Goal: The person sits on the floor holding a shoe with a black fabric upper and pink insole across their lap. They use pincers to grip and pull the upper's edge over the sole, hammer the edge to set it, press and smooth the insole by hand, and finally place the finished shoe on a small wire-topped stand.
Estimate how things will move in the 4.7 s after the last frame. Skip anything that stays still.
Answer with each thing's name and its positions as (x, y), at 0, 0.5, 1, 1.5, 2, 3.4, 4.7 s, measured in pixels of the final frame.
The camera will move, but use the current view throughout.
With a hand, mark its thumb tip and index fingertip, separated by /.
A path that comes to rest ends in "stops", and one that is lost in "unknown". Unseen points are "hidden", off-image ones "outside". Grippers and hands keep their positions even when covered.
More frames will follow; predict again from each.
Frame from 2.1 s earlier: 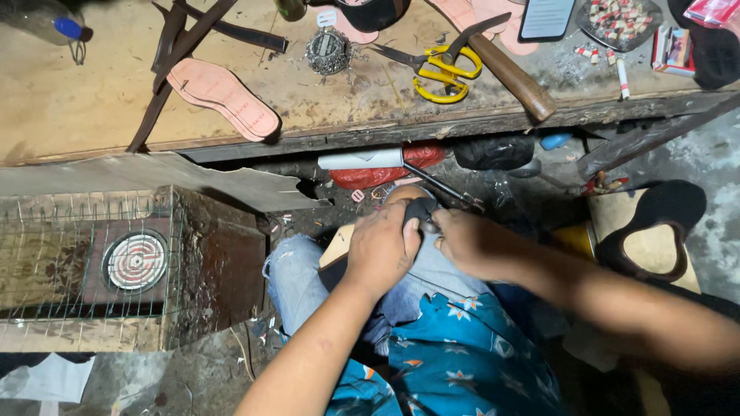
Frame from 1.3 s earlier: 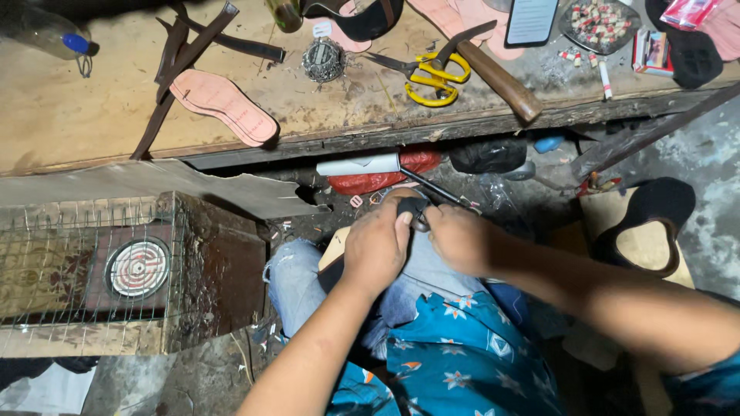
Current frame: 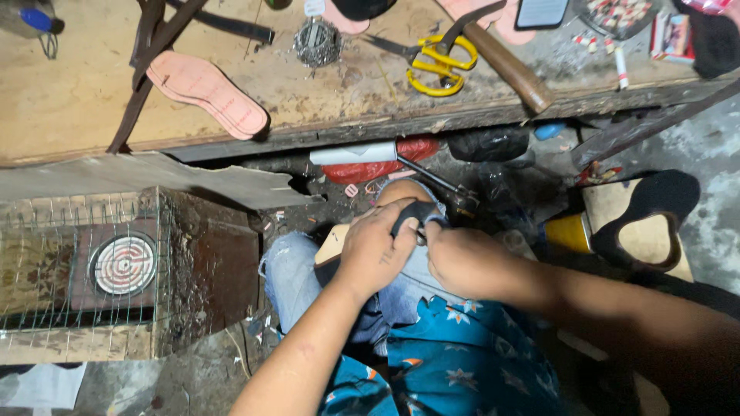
black shoe with pink insole on a wooden last: (373, 236) (368, 239) (360, 229) (361, 230) (360, 222) (361, 227) (354, 272)
metal pincers: (430, 240) (438, 231) (412, 234) (423, 232) (418, 221) (428, 321) (428, 321)
hammer with wooden handle: (501, 59) (501, 59) (501, 59) (501, 59) (501, 59) (490, 49) (405, 235)
left hand: (412, 224)/(410, 205) (409, 230)/(404, 209) (392, 214)/(395, 202) (397, 222)/(398, 203) (388, 214)/(388, 196) (395, 227)/(394, 210) (371, 226)/(374, 201)
right hand: (430, 251)/(434, 236) (439, 254)/(443, 236) (412, 228)/(419, 227) (415, 249)/(423, 236) (407, 242)/(417, 220) (468, 84)/(502, 57) (401, 249)/(406, 229)

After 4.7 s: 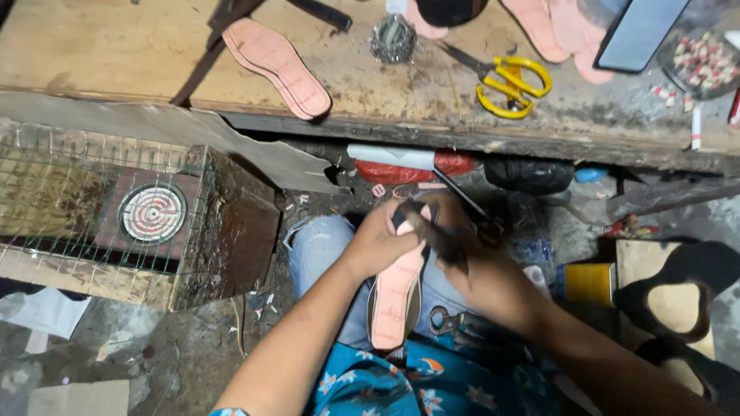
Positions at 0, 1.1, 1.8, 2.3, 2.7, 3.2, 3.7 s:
black shoe with pink insole on a wooden last: (397, 275) (384, 280) (290, 243) (259, 241) (284, 236) (406, 236) (424, 240)
metal pincers: (468, 329) (468, 329) (468, 329) (472, 315) (476, 335) stops
hammer with wooden handle: (449, 248) (442, 272) (534, 88) (526, 95) (526, 95) (569, 82) (524, 229)
left hand: (422, 234)/(428, 211) (354, 177)/(412, 188) (292, 222)/(278, 190) (223, 239)/(228, 189) (293, 240)/(263, 185) (424, 251)/(453, 213) (434, 258)/(465, 223)
right hand: (449, 263)/(454, 244) (424, 288)/(407, 232) (525, 107)/(553, 78) (476, 342)/(473, 289) (479, 285)/(477, 245) (549, 119)/(585, 98) (492, 245)/(486, 230)

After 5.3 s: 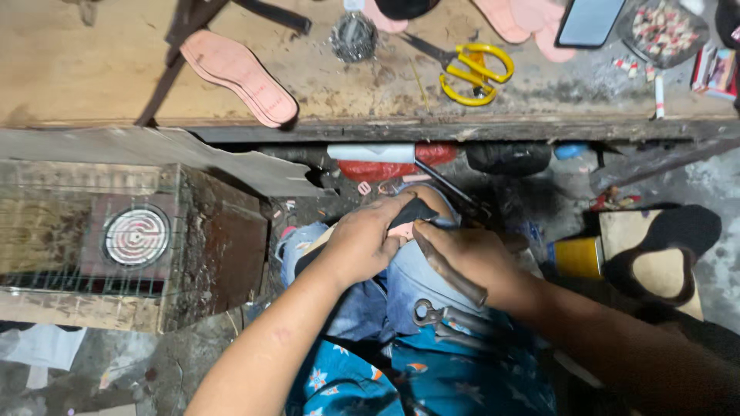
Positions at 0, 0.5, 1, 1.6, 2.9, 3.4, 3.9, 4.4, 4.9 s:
black shoe with pink insole on a wooden last: (370, 231) (268, 243) (225, 256) (239, 273) (283, 276) (275, 269) (307, 249) (270, 247) (303, 249)
metal pincers: (456, 325) (456, 325) (456, 325) (470, 284) (329, 272) (330, 275) (342, 256) (306, 253) (353, 289)
hammer with wooden handle: (451, 272) (518, 70) (492, 59) (539, 67) stops
left hand: (397, 240)/(410, 194) (267, 239)/(232, 182) (217, 249)/(156, 216) (238, 259)/(219, 231) (286, 278)/(272, 241) (283, 266)/(258, 233) (318, 255)/(299, 211) (267, 245)/(257, 212) (308, 245)/(311, 219)
right hand: (433, 259)/(418, 226) (488, 81)/(500, 59) (464, 95)/(462, 70) (464, 293)/(455, 261) (321, 279)/(319, 272) (356, 287)/(324, 241) (358, 253)/(372, 241) (313, 250)/(314, 241) (351, 313)/(366, 296)

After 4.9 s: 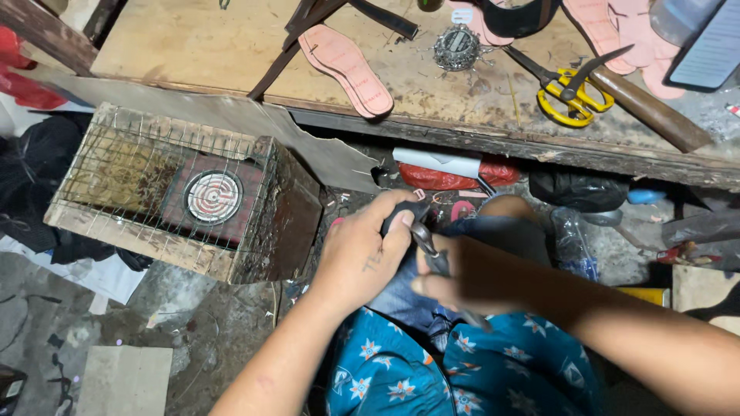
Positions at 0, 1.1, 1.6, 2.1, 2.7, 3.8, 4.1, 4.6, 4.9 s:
black shoe with pink insole on a wooden last: (400, 220) (399, 226) (388, 254) (409, 247) (407, 243) (428, 249) (427, 249) (433, 258) (450, 259)
metal pincers: (438, 265) (426, 262) (401, 291) (447, 286) (438, 272) (455, 297) (455, 305) (489, 300) (496, 305)
left hand: (407, 215)/(411, 195) (394, 229)/(398, 199) (380, 242)/(390, 226) (404, 248)/(406, 221) (407, 247)/(414, 223) (425, 244)/(434, 229) (416, 249)/(424, 230) (436, 265)/(444, 244) (447, 268)/(456, 241)
right hand: (421, 292)/(434, 281) (433, 292)/(438, 266) (397, 299)/(396, 249) (439, 293)/(437, 273) (428, 277)/(430, 254) (441, 311)/(432, 299) (444, 301)/(416, 280) (483, 308)/(465, 299) (476, 311)/(464, 280)

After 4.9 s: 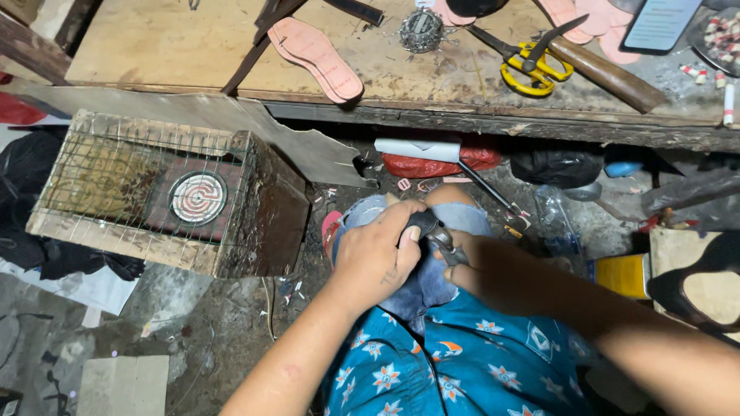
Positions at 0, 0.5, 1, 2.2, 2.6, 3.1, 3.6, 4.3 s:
black shoe with pink insole on a wooden last: (416, 224) (404, 198) (405, 216) (396, 215) (396, 218) (390, 212) (391, 217) (385, 217)
metal pincers: (453, 255) (433, 224) (427, 262) (413, 255) (427, 248) (414, 239) (412, 254) (406, 252)
left hand: (414, 232)/(422, 207) (406, 201)/(407, 182) (394, 217)/(405, 200) (383, 223)/(393, 199) (387, 225)/(394, 206) (382, 211)/(385, 196) (384, 228)/(384, 208) (376, 228)/(378, 208)
right hand: (448, 275)/(437, 249) (425, 226)/(430, 215) (409, 290)/(416, 287) (420, 287)/(431, 257) (431, 269)/(422, 252) (408, 246)/(419, 228) (404, 261)/(416, 252) (394, 257)/(408, 250)

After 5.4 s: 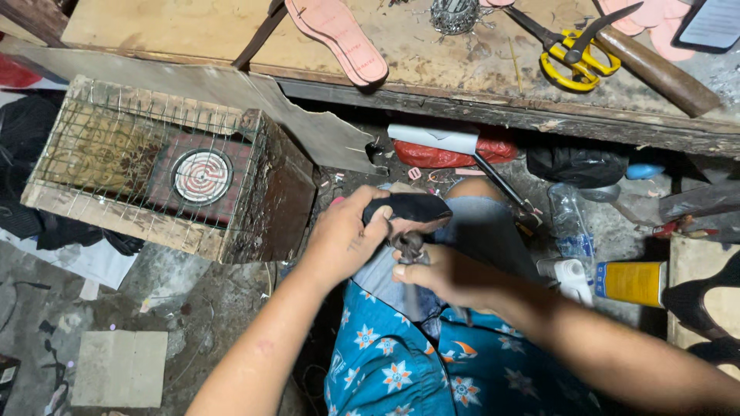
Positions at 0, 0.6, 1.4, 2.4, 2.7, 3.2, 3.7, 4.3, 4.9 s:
black shoe with pink insole on a wooden last: (402, 213) (405, 215) (399, 213) (399, 214) (400, 215) (403, 218) (408, 225) (435, 239) (415, 252)
metal pincers: (421, 273) (419, 250) (399, 244) (404, 265) (405, 273) (408, 279) (516, 88) (516, 78) (516, 78)
hammer with wooden handle: (650, 64) (650, 64) (650, 64) (650, 64) (650, 64) (650, 64) (650, 64) (641, 52) (661, 77)
left hand: (388, 213)/(385, 195) (396, 223)/(393, 204) (385, 217)/(381, 204) (379, 221)/(359, 219) (379, 228)/(353, 220) (388, 233)/(351, 237) (386, 260)/(365, 237) (422, 177)/(439, 176) (367, 183)/(395, 196)
right hand: (400, 270)/(393, 267) (407, 252)/(411, 248) (390, 248)/(396, 234) (380, 254)/(387, 269) (379, 252)/(380, 276) (397, 295)/(409, 275) (509, 102)/(525, 48) (624, 81)/(660, 51) (637, 128)/(671, 115)

